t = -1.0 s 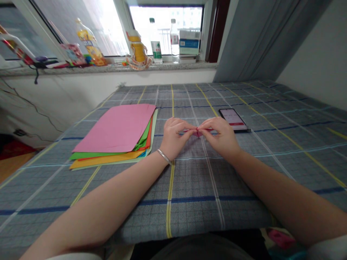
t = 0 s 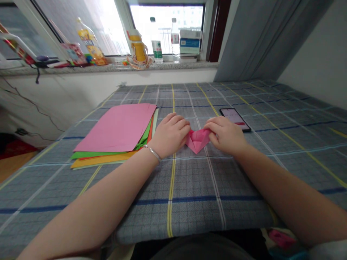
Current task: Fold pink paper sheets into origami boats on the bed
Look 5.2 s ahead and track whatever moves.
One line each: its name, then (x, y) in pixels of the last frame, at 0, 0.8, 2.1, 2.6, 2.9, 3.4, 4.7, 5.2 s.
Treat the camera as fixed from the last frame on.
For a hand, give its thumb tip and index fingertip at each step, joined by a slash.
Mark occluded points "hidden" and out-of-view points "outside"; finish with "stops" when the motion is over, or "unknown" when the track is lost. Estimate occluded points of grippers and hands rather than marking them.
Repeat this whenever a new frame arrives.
pink origami boat: (197, 140) (199, 132) (202, 133) (200, 137) (199, 133) (193, 133) (196, 137) (195, 137)
left hand: (188, 135)/(190, 132) (182, 132)/(182, 132) (189, 137)/(197, 132) (190, 138)/(198, 132) (187, 133)/(189, 133) (178, 127)/(177, 128) (192, 138)/(186, 134) (190, 138)/(183, 135)
right hand: (210, 132)/(204, 131) (216, 131)/(215, 131) (204, 132)/(207, 135) (202, 134)/(204, 136) (206, 131)/(208, 125) (205, 131)/(206, 134) (199, 136)/(203, 136) (197, 138)/(206, 138)

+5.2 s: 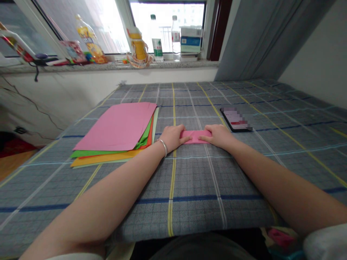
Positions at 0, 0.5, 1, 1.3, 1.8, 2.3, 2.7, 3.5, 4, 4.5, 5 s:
pink origami boat: (196, 136) (197, 137) (198, 138) (196, 137) (195, 137) (194, 137) (196, 135) (203, 123) (201, 125) (198, 132) (199, 121)
left hand: (191, 138)/(184, 134) (194, 140)/(184, 133) (189, 144)/(182, 133) (182, 144)/(179, 133) (177, 141)/(178, 135) (170, 135)/(171, 133) (172, 127)/(175, 129) (191, 135)/(192, 131) (194, 138)/(198, 134) (192, 144)/(193, 142) (193, 138)/(197, 133)
right hand: (198, 137)/(207, 137) (200, 142)/(209, 136) (205, 144)/(213, 137) (210, 144)/(216, 136) (212, 139)/(216, 136) (217, 134)/(216, 134) (215, 124)/(216, 132) (208, 135)/(204, 120) (202, 139)/(199, 133) (201, 145)/(198, 143) (203, 139)/(200, 136)

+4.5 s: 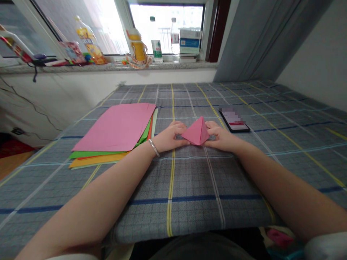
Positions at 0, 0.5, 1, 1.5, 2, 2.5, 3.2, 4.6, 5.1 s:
pink origami boat: (197, 133) (198, 122) (199, 124) (198, 125) (197, 127) (195, 133) stops
left hand: (191, 144)/(192, 142) (192, 138)/(196, 133) (192, 140)/(196, 137) (194, 143)/(195, 141) (186, 132)/(188, 131) (177, 131)/(187, 129) (184, 134)/(185, 122) (174, 128)/(176, 127) (175, 129)/(179, 124)
right hand: (200, 146)/(197, 143) (202, 139)/(199, 137) (203, 142)/(200, 140) (202, 143)/(199, 141) (205, 134)/(201, 135) (211, 134)/(202, 131) (198, 140)/(205, 141) (203, 140)/(210, 137) (203, 141)/(211, 136)

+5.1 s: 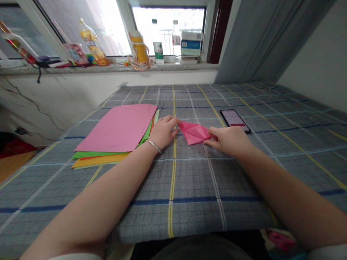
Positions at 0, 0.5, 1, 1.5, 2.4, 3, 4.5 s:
pink origami boat: (195, 133) (194, 135) (194, 132) (195, 132) (194, 134) (193, 133) (212, 107)
left hand: (177, 130)/(180, 125) (174, 129)/(173, 130) (175, 127)/(179, 123) (177, 125)/(177, 126) (175, 126)/(182, 115) (180, 124)/(181, 113) (184, 138)/(188, 132)
right hand: (204, 142)/(212, 138) (208, 145)/(215, 141) (206, 142)/(214, 137) (214, 135)/(216, 135) (210, 139)/(212, 136) (208, 139)/(210, 134) (217, 111)/(221, 104)

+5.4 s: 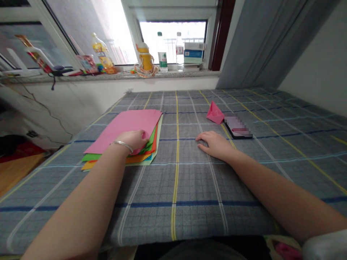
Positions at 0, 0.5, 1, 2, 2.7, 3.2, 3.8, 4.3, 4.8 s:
pink paper sheet: (127, 129) (128, 131) (138, 132) (185, 141) (194, 146) (196, 139) (195, 134) (195, 133) (194, 138)
left hand: (149, 138)/(145, 138) (150, 138)/(149, 132) (163, 136)/(161, 138) (177, 144)/(175, 138) (178, 143)/(174, 130) (178, 137)/(174, 125) (176, 132)/(169, 125) (176, 133)/(174, 133) (175, 138)/(174, 133)
right hand: (199, 145)/(196, 142) (199, 145)/(196, 142) (200, 142)/(196, 136) (207, 146)/(204, 149) (224, 155)/(223, 155) (219, 145)/(216, 144) (214, 137)/(219, 140) (215, 130)/(217, 133) (213, 136)/(215, 132)

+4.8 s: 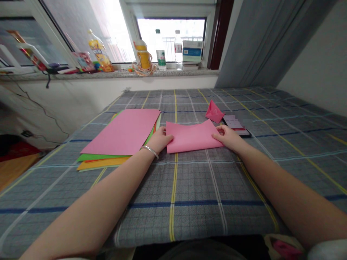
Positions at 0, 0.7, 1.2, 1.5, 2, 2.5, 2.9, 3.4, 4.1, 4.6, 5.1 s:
pink paper sheet: (193, 137) (197, 139) (197, 139) (197, 140) (197, 140) (198, 141) (198, 142) (198, 142) (199, 145) (197, 142) (197, 143)
left hand: (174, 137)/(173, 132) (176, 140)/(179, 134) (179, 130)/(178, 129) (178, 128)/(177, 130) (177, 128)/(173, 119) (174, 129)/(174, 122) (175, 129)/(175, 123) (175, 129)/(175, 124) (178, 132)/(178, 129) (178, 134)/(178, 132) (177, 132)/(178, 132)
right hand: (212, 135)/(214, 131) (215, 129)/(218, 124) (215, 125)/(221, 130) (218, 123)/(221, 127) (220, 122)/(223, 127) (221, 122)/(222, 122) (220, 123)/(221, 121) (220, 124)/(223, 121) (216, 129)/(215, 127) (212, 131)/(211, 130) (211, 132)/(210, 132)

